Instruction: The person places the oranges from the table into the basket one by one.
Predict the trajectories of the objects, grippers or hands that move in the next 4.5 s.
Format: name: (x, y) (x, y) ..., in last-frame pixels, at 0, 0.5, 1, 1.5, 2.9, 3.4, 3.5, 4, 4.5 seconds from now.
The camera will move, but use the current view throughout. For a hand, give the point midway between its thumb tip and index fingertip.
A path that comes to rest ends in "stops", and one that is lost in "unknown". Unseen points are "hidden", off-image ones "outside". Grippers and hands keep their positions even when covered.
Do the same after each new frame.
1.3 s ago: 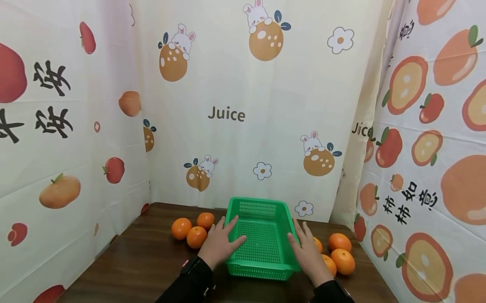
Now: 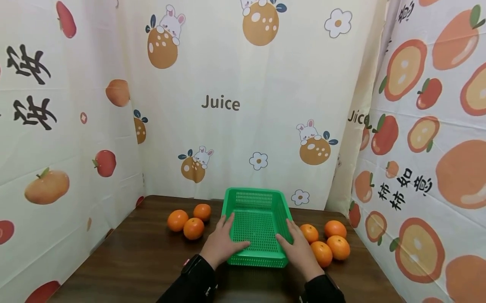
right hand: (282, 227) (283, 226) (283, 226) (282, 226) (294, 224) (304, 231) (305, 234) (311, 246) (305, 252)

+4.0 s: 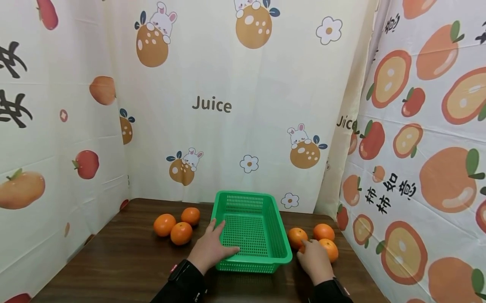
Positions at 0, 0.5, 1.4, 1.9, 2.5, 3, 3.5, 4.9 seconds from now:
orange: (306, 254) (303, 256) (296, 259) (294, 266) (292, 266) (294, 267) (295, 269) (301, 266)
right hand: (301, 250) (296, 256) (289, 259) (282, 259) (285, 268) unknown

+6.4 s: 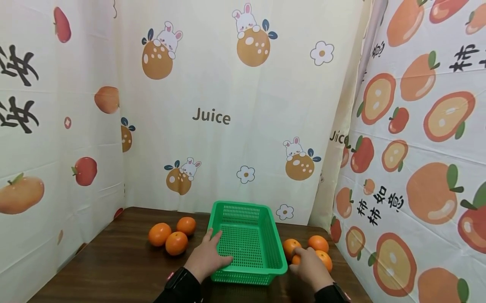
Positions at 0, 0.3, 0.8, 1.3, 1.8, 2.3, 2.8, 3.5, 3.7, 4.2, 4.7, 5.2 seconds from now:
orange: (301, 263) (301, 261) (300, 258) (299, 253) (297, 250) (293, 250) (291, 248) (288, 246) (286, 245) (280, 243) (276, 244) (275, 244)
right hand: (292, 266) (292, 264) (291, 260) (290, 253) (288, 252) (285, 252) (283, 251) (279, 247) (278, 246) (271, 246) (267, 247) (265, 248)

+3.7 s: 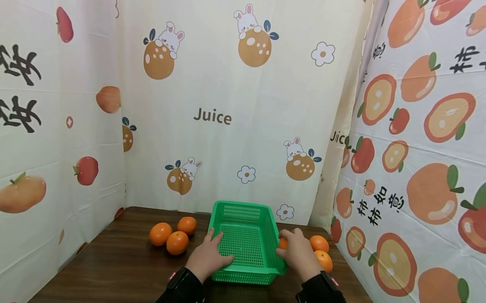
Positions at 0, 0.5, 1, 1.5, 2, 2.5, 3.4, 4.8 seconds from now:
orange: (287, 245) (281, 243) (277, 244) (276, 244) (273, 245) (269, 247) (264, 253) (260, 256)
right hand: (279, 246) (272, 245) (268, 247) (266, 247) (262, 248) (258, 252) (254, 259) (250, 261)

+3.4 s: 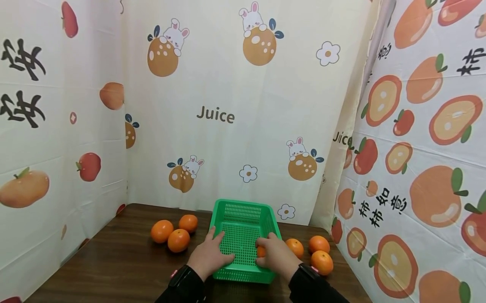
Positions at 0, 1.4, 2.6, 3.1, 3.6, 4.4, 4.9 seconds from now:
orange: (265, 252) (261, 255) (260, 258) (259, 258) (259, 259) stops
right hand: (255, 258) (251, 260) (251, 263) (252, 264) (251, 265) stops

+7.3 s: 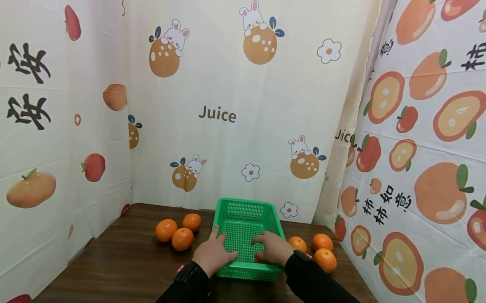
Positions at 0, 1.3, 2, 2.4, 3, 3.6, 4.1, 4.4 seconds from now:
right hand: (253, 255) (261, 246) (267, 245) (271, 245) (278, 243) (285, 245) (291, 246) (294, 247)

